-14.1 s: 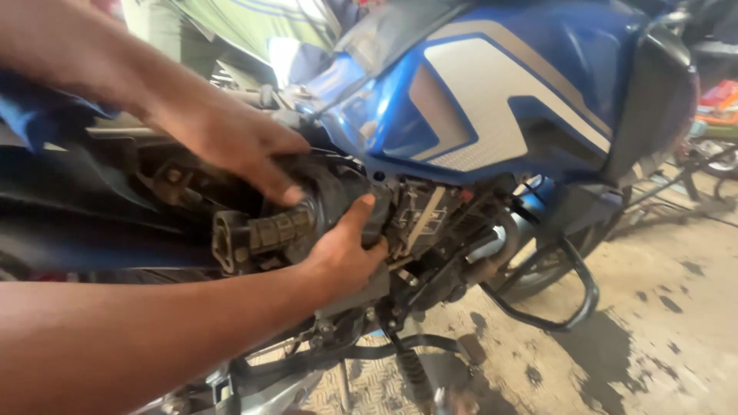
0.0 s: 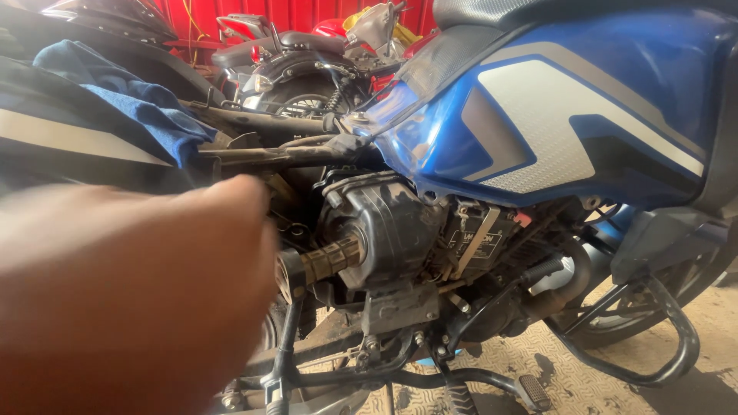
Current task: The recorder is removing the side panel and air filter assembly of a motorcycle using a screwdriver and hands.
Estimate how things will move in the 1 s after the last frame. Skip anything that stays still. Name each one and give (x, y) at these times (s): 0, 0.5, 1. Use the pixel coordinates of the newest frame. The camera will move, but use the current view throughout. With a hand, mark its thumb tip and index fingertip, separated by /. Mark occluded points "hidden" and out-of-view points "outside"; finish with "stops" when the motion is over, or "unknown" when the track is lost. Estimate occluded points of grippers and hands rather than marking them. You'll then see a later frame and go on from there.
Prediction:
left hand: (230, 216)/(216, 210) (269, 224)/(262, 229) (270, 269)/(269, 259)

